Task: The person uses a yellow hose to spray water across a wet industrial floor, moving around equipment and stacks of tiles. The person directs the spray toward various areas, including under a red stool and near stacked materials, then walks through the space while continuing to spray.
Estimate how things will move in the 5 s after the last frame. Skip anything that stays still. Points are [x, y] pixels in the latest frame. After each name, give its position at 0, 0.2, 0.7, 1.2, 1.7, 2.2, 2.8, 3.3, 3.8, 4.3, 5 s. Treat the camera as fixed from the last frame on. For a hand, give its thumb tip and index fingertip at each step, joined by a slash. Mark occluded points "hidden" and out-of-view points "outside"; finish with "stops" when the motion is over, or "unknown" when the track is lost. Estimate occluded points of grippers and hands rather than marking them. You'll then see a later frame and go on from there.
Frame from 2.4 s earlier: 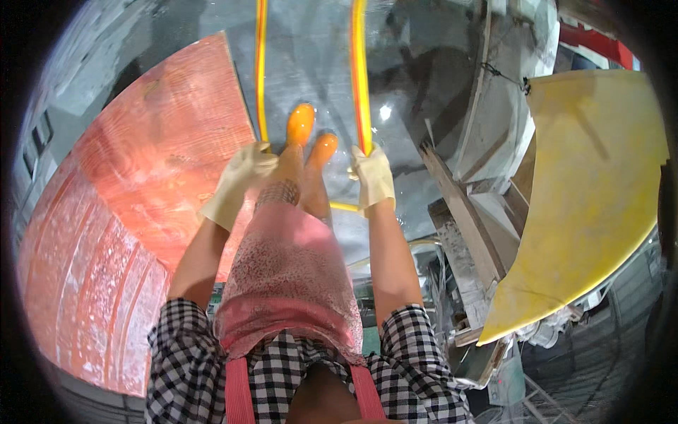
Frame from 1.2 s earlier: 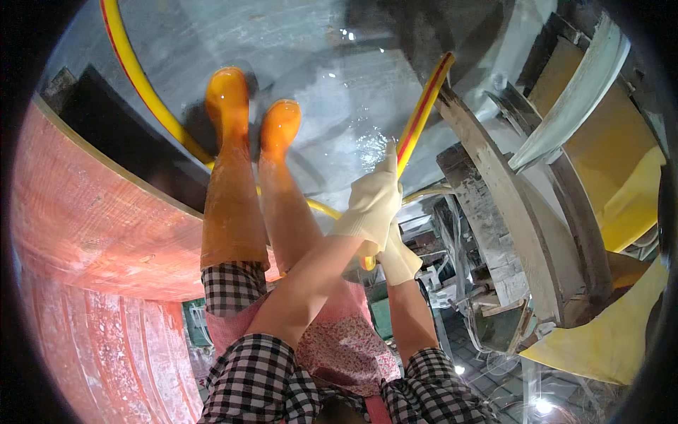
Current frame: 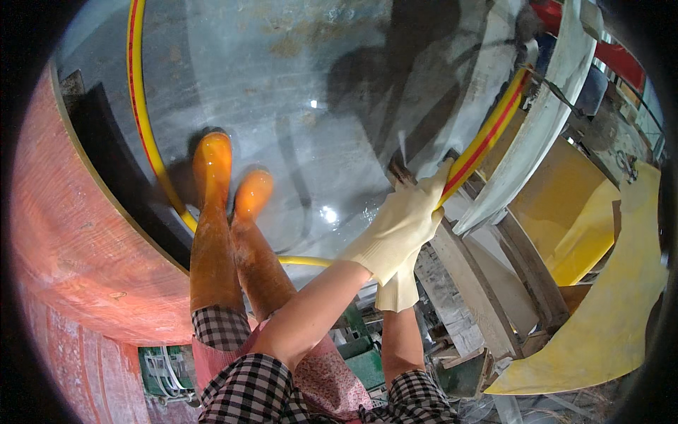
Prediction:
yellow hose with red stripe: [471, 157] [456, 149] [334, 134] [185, 311] hidden hidden hidden hidden hidden hidden hidden
left hand: [438, 208]/[444, 162] [426, 213]/[426, 164] [363, 247]/[319, 188] [326, 384]/[272, 343] outside unknown
right hand: [386, 222]/[391, 212] [376, 227]/[383, 212] [317, 287]/[330, 241] [305, 368]/[298, 343] outside unknown

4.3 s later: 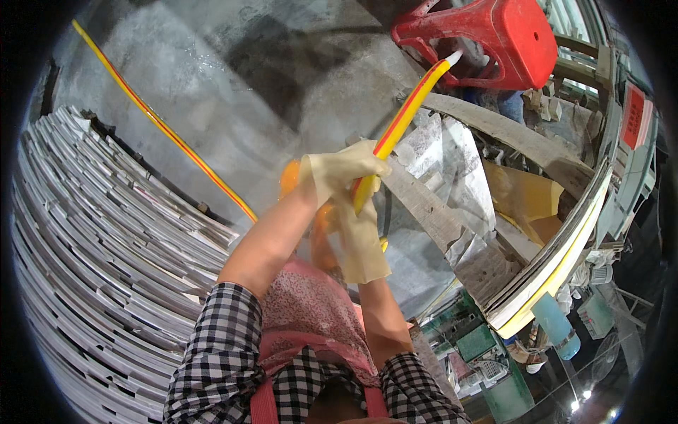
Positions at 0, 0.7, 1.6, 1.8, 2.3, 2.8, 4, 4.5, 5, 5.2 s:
yellow hose with red stripe: [392, 136] [295, 162] [252, 155] [306, 130] [381, 111] [342, 114] [487, 60] outside outside outside
left hand: [388, 173]/[384, 169] [319, 192]/[315, 189] [286, 181]/[285, 182] [335, 167]/[330, 166] [398, 171]/[391, 164] [366, 174]/[356, 166] [481, 133]/[466, 117] outside outside outside
right hand: [340, 188]/[344, 179] [300, 238]/[306, 224] [286, 229]/[292, 214] [311, 213]/[318, 198] [342, 205]/[346, 187] [335, 223]/[329, 216] [415, 181]/[394, 168] outside [492, 26]/[476, 35] [461, 135]/[452, 127]

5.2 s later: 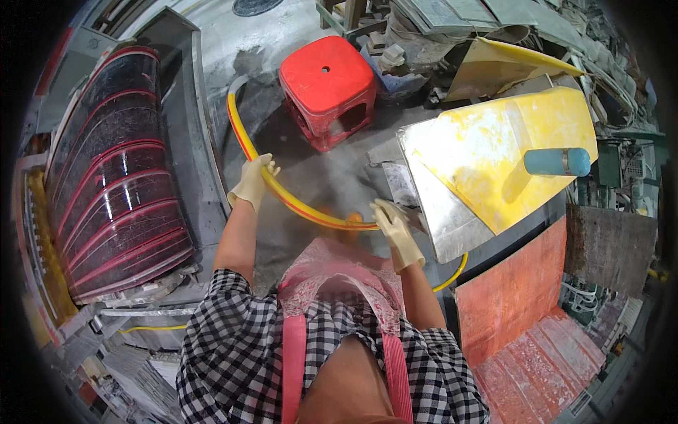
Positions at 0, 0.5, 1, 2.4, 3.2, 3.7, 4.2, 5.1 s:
yellow hose with red stripe: [284, 195] [295, 193] [270, 159] [303, 81] [320, 64] [289, 34] [293, 28] [291, 6]
left hand: [268, 155]/[267, 156] [269, 139]/[267, 140] [263, 121]/[261, 123] [311, 45]/[313, 48] [328, 33]/[328, 35] [294, 2]/[291, 5] outside/[296, 0] outside
right hand: [374, 212]/[374, 202] [400, 225]/[394, 226] [313, 171]/[316, 162] [309, 115]/[319, 127] [319, 86]/[323, 100] [289, 52]/[296, 67] [291, 45]/[300, 63] [293, 26]/[301, 43]

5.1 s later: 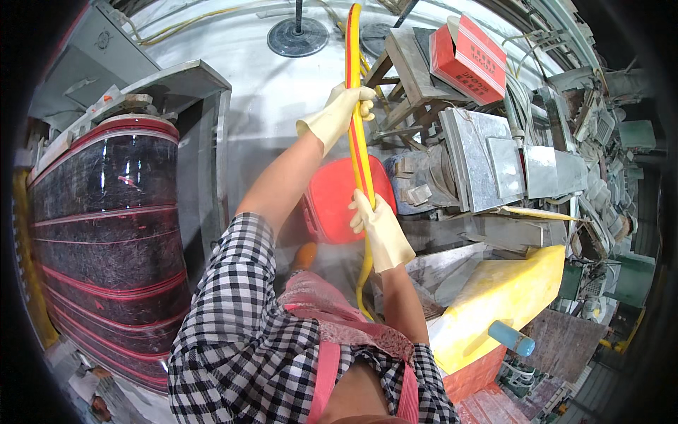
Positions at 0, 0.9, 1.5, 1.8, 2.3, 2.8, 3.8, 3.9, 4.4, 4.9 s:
yellow hose with red stripe: [359, 148] [348, 201] [359, 189] [363, 197] [338, 207] [332, 188] [308, 212] [302, 198] [300, 175] [313, 159]
left hand: [373, 91]/[370, 91] [340, 140]/[335, 138] [347, 115]/[350, 121] [332, 103]/[334, 107] [296, 100]/[296, 103] [280, 113]/[286, 118] [248, 179]/[254, 179] [248, 162]/[255, 164] [256, 127]/[262, 129] [271, 103]/[276, 107]
right hand: [357, 192]/[355, 205] [362, 252]/[363, 261] [370, 258]/[368, 264] [386, 288]/[385, 289] [384, 278]/[377, 280] [388, 265]/[389, 268] [372, 238]/[376, 246] [365, 233]/[366, 241] [360, 230]/[357, 234] [366, 235]/[365, 238]

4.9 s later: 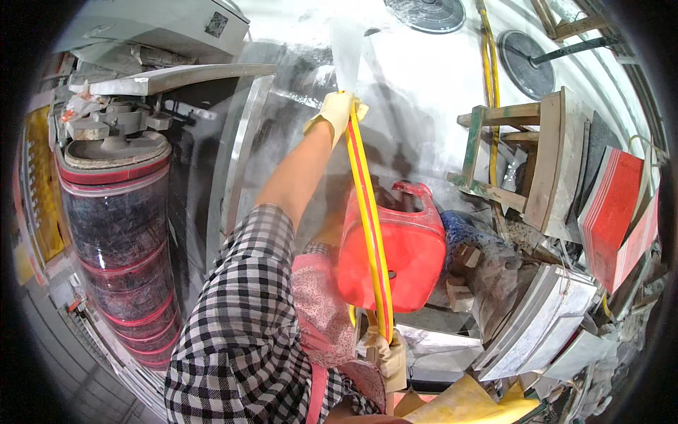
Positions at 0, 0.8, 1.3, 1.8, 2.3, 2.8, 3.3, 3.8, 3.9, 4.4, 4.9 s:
yellow hose with red stripe: [370, 217] [381, 198] [388, 247] [409, 260] [393, 243] [410, 258] [396, 251] [385, 239] [385, 237] [376, 228] [376, 226]
left hand: [352, 94]/[358, 100] [356, 62]/[366, 70] [382, 124]/[389, 132] [414, 132]/[419, 142] [387, 110]/[394, 117] [420, 133]/[424, 143] [394, 119]/[399, 124] [376, 95]/[385, 104] [375, 95]/[384, 104] [358, 86]/[367, 95] [367, 85]/[376, 94]
right hand: [377, 337]/[375, 333] [386, 334]/[380, 325] [389, 370]/[381, 361] [397, 375]/[386, 365] [394, 360]/[383, 352] [397, 372]/[386, 363] [393, 363]/[383, 358] [392, 353]/[380, 350] [393, 351]/[381, 349] [387, 347]/[378, 338] [388, 346]/[378, 342]

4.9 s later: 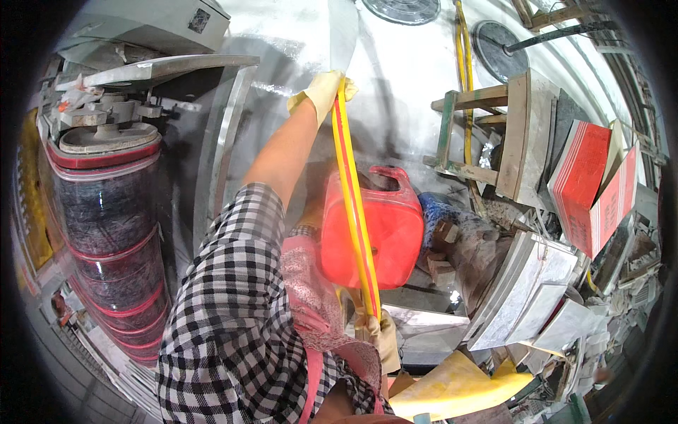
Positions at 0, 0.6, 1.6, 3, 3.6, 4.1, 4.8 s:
yellow hose with red stripe: [354, 201] [356, 191] [354, 200] [361, 196] [342, 217] [342, 213] [340, 210]
left hand: [342, 73]/[351, 82] [340, 48]/[348, 57] [328, 59]/[336, 68] [339, 54]/[347, 62] [306, 98]/[314, 108] [306, 94]/[317, 102] [304, 92]/[312, 99]
right hand: [374, 318]/[364, 317] [375, 315]/[363, 307] [377, 321]/[371, 319] [379, 315]/[371, 310] [384, 329]/[378, 326] [382, 328]/[377, 325] [378, 321]/[378, 313]

